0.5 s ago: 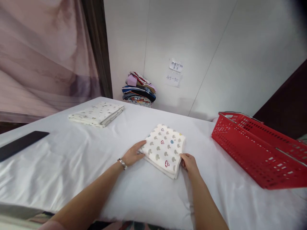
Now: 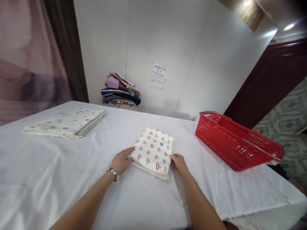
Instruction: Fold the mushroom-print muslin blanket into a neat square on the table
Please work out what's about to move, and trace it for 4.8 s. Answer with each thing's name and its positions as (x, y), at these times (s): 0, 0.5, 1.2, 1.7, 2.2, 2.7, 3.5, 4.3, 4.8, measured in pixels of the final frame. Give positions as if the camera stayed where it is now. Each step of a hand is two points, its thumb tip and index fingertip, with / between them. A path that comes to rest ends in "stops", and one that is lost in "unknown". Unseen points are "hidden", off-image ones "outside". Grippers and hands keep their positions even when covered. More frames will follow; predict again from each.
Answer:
left hand: (129, 159)/(135, 149) (174, 169)/(172, 157) (173, 169)/(171, 157) (174, 169)/(171, 157) (174, 170)/(171, 157) (174, 171)/(171, 157) (131, 161)/(134, 148) (125, 157)/(131, 150) (146, 153)/(147, 145)
right hand: (171, 156)/(171, 160) (170, 155)/(171, 159) (170, 144)/(172, 147) (171, 142)/(172, 143) (171, 142)/(175, 139) (160, 144)/(166, 138) (161, 143)/(166, 138) (152, 159)/(157, 150) (152, 159)/(157, 150)

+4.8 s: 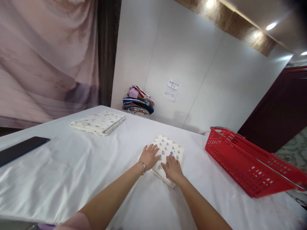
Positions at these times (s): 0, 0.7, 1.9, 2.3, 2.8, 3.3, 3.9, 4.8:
left hand: (159, 157)/(159, 150) (160, 163)/(160, 155) (160, 161)/(159, 154) (160, 161)/(159, 154) (178, 173)/(174, 167) (175, 171)/(173, 172) stops
right hand: (163, 164)/(167, 157) (157, 142)/(161, 138) (180, 145)/(181, 143) (187, 165)/(186, 166) (182, 171)/(181, 175) (181, 174)/(181, 178) (180, 172)/(180, 175) (179, 173)/(179, 176)

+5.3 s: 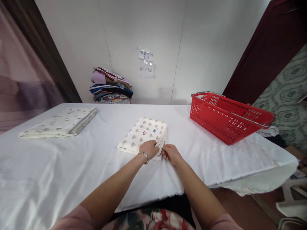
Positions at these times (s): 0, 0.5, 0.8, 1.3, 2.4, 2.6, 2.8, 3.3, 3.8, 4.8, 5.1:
left hand: (156, 147)/(156, 148) (157, 147)/(156, 148) (157, 147)/(156, 148) (158, 146)/(156, 149) (157, 147)/(156, 148) (155, 147)/(156, 145) (154, 146)/(158, 143) (158, 147)/(157, 149) (159, 149)/(160, 152) stops

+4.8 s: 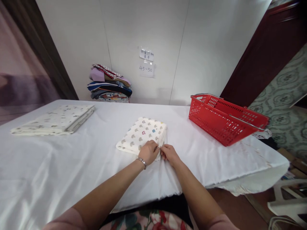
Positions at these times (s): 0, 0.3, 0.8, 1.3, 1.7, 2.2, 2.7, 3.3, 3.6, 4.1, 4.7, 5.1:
mushroom-print muslin blanket: (142, 137) (142, 137) (142, 137) (142, 137) (142, 137) (142, 139) (141, 139) (143, 140) (144, 141) (146, 146) (142, 136) (140, 135)
left hand: (158, 148)/(158, 150) (159, 148)/(158, 152) (161, 160)/(161, 150) (158, 163)/(160, 150) (143, 140)/(144, 135) (141, 143)/(143, 136) (141, 142)/(143, 136) (141, 142)/(142, 136) (138, 140)/(138, 133) (129, 137)/(119, 133) (126, 129)/(122, 125) (136, 145)/(137, 142)
right hand: (161, 148)/(162, 152) (160, 146)/(162, 152) (161, 148)/(161, 149) (147, 144)/(147, 138) (147, 148)/(147, 139) (142, 144)/(144, 135) (147, 146)/(147, 139) (157, 127)/(158, 125) (159, 131)/(162, 131) (163, 140)/(165, 142) (158, 136)/(160, 137) (167, 138)/(166, 136)

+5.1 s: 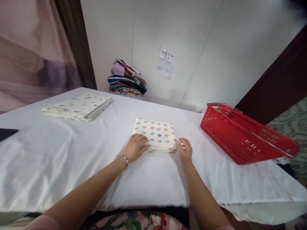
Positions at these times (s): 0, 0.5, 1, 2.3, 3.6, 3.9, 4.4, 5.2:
left hand: (148, 144)/(149, 141) (151, 145)/(152, 144) (151, 144)/(152, 143) (150, 145)/(152, 144) (150, 145)/(152, 144) (150, 146)/(152, 144) stops
right hand: (179, 143)/(177, 140) (171, 147)/(168, 144) (172, 146)/(168, 146) (171, 148)/(167, 146) stops

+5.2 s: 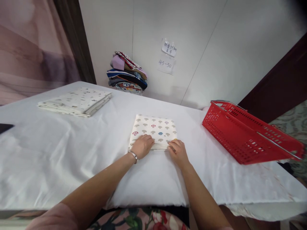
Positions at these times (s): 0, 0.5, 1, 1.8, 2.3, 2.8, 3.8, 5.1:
left hand: (154, 142)/(154, 144) (154, 145)/(154, 145) (152, 145)/(152, 146) (152, 147)/(156, 145) (156, 147)/(157, 146) (155, 147)/(157, 148) (155, 148)/(156, 150) (145, 133)/(142, 126)
right hand: (170, 147)/(167, 144) (170, 147)/(167, 143) (170, 147)/(167, 145) (171, 148)/(168, 143) (169, 148)/(165, 145) (167, 145)/(163, 141) (166, 135)/(166, 129) (157, 135)/(158, 129)

